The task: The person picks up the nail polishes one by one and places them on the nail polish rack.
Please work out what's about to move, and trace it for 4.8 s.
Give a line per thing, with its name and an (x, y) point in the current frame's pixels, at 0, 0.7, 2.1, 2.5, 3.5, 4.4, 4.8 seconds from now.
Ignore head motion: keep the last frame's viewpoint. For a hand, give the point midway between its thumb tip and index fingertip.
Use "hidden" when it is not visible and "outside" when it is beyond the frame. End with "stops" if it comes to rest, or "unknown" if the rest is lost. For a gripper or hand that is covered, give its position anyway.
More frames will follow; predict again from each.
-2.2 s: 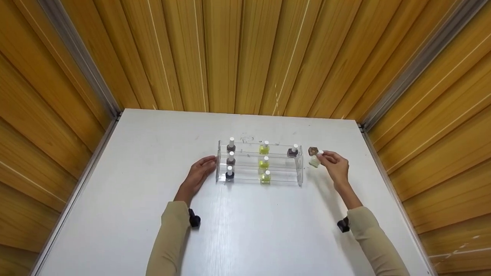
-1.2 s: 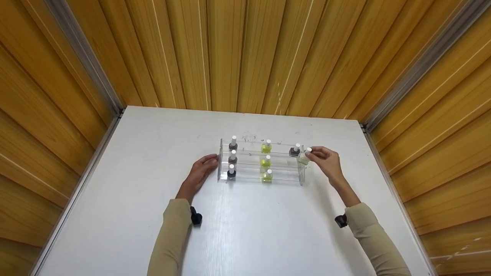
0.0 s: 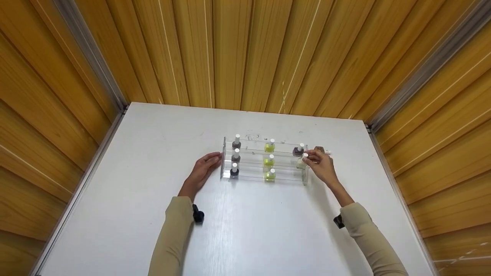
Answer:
brown glitter nail polish bottle: (319, 150) (319, 150) (319, 150) (319, 150) (319, 151) (319, 166) (319, 171)
right hand: (308, 159) (308, 159) (309, 159) (334, 157) (329, 156) (328, 165) (329, 168)

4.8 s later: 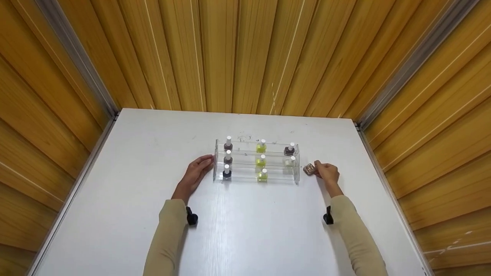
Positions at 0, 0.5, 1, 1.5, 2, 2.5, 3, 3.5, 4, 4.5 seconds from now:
brown glitter nail polish bottle: (309, 169) (311, 172) (311, 175) (312, 169) (309, 166) (300, 165) (297, 166) (292, 169) (290, 173) (288, 175)
right hand: (320, 166) (321, 167) (319, 168) (321, 163) (318, 160) (308, 160) (304, 161) (299, 166) (296, 171) (294, 174)

